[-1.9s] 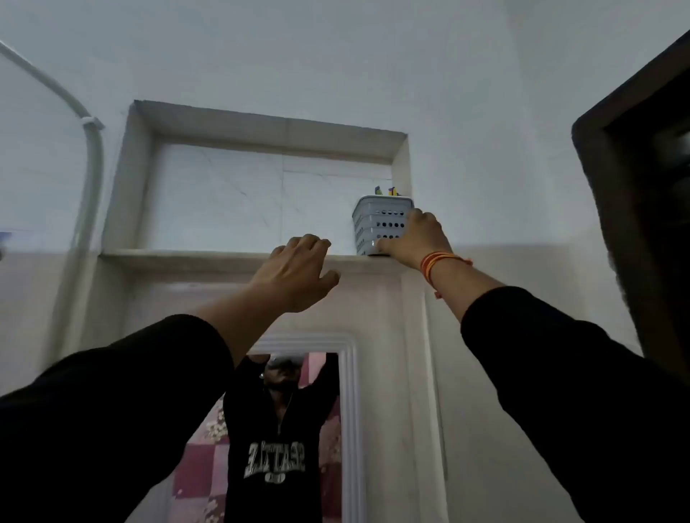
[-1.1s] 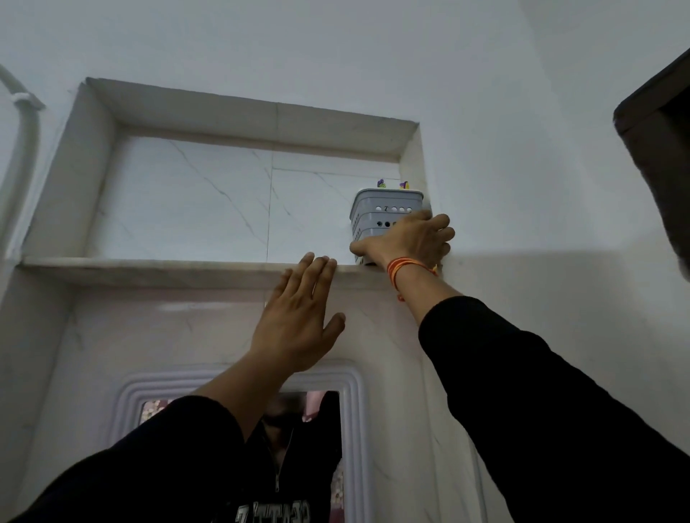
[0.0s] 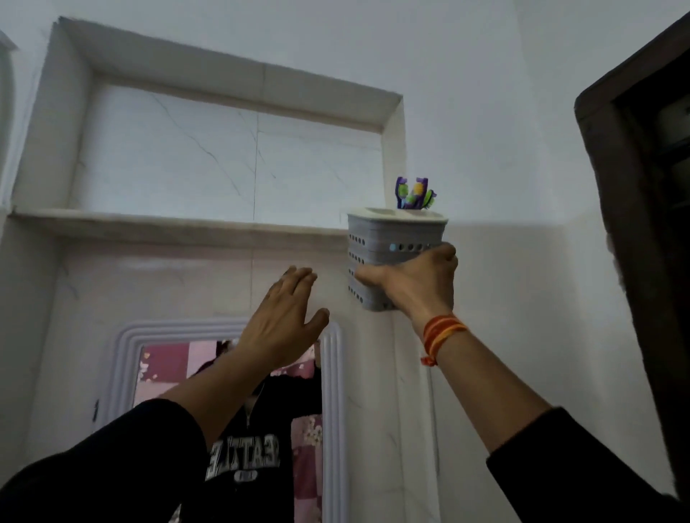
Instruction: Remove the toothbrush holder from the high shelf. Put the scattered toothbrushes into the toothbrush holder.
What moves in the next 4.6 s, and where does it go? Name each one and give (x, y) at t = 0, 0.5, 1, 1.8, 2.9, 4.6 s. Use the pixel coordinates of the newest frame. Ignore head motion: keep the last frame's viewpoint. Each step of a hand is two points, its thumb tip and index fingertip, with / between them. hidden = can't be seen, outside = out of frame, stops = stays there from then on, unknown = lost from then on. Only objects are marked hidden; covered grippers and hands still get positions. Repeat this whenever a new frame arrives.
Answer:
gray toothbrush holder with white rim: (395, 257) outside outside outside outside outside
left hand: (327, 307)/(313, 269) outside outside outside outside outside
right hand: (356, 269)/(428, 247) outside outside outside outside outside

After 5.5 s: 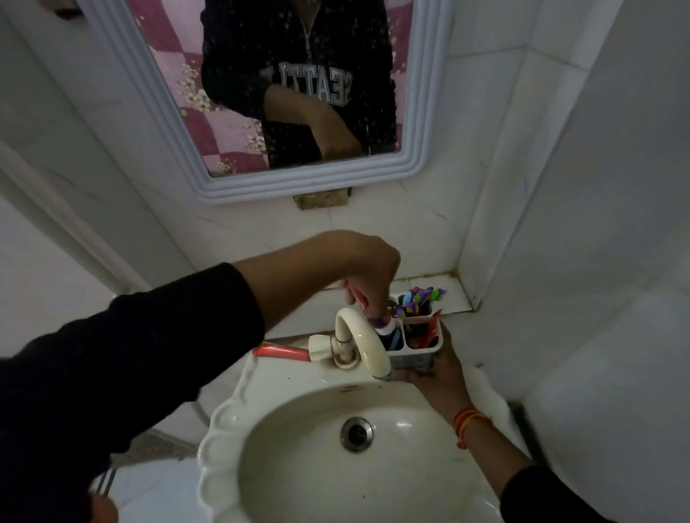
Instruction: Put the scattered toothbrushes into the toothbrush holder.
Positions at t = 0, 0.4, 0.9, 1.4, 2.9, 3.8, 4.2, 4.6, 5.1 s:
red and white toothpaste tube: (369, 308) (386, 341) stops
slim red toothpaste tube: (282, 352) (282, 352) (293, 354) (299, 310) (426, 343) stops
slim red toothpaste tube: (249, 318) (249, 318) (249, 318) hidden (255, 313) (377, 315) stops
slim red toothpaste tube: (269, 292) (269, 292) (269, 292) (269, 292) (269, 292) (269, 292) (273, 298) (287, 301) (382, 299)
left hand: (380, 317)/(369, 298) (388, 304)/(376, 306) (282, 362)/(288, 347) (318, 321)/(296, 315) (287, 302)/(291, 298) (360, 279)/(350, 288) (270, 321)/(291, 295) (293, 310)/(290, 296) (386, 297)/(382, 279)
right hand: (392, 374)/(414, 325) (399, 366)/(420, 325) (394, 372)/(420, 325) (397, 368)/(419, 323) (392, 370)/(412, 333) (397, 350)/(423, 319) (419, 336)/(420, 323) (390, 363)/(412, 327) (396, 357)/(419, 324)

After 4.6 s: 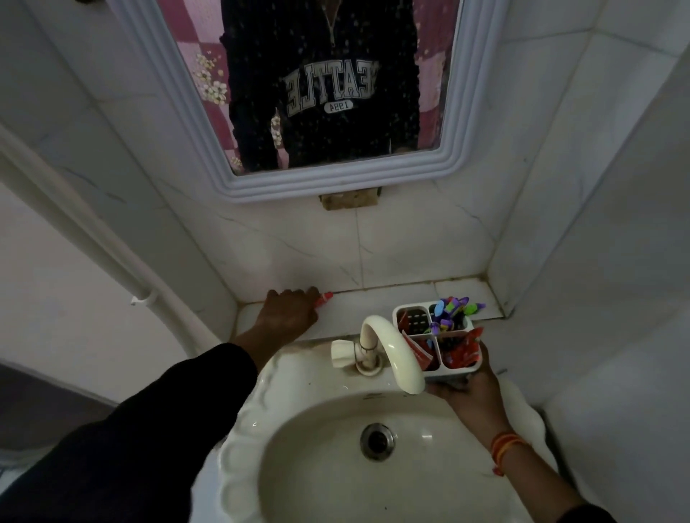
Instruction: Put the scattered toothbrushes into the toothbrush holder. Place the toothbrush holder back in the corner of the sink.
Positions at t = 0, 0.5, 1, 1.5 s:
gray toothbrush holder with white rim: (438, 344) (438, 347) (438, 346) (470, 286)
slim red toothpaste tube: (309, 304) (417, 309) (414, 321) (414, 321)
left hand: (315, 313)/(311, 298) (419, 306)/(414, 286) (429, 281)/(399, 309) (445, 234)/(440, 255)
right hand: (422, 377)/(444, 337) (428, 369)/(451, 334) (453, 359)/(440, 344) (466, 315)/(486, 275)

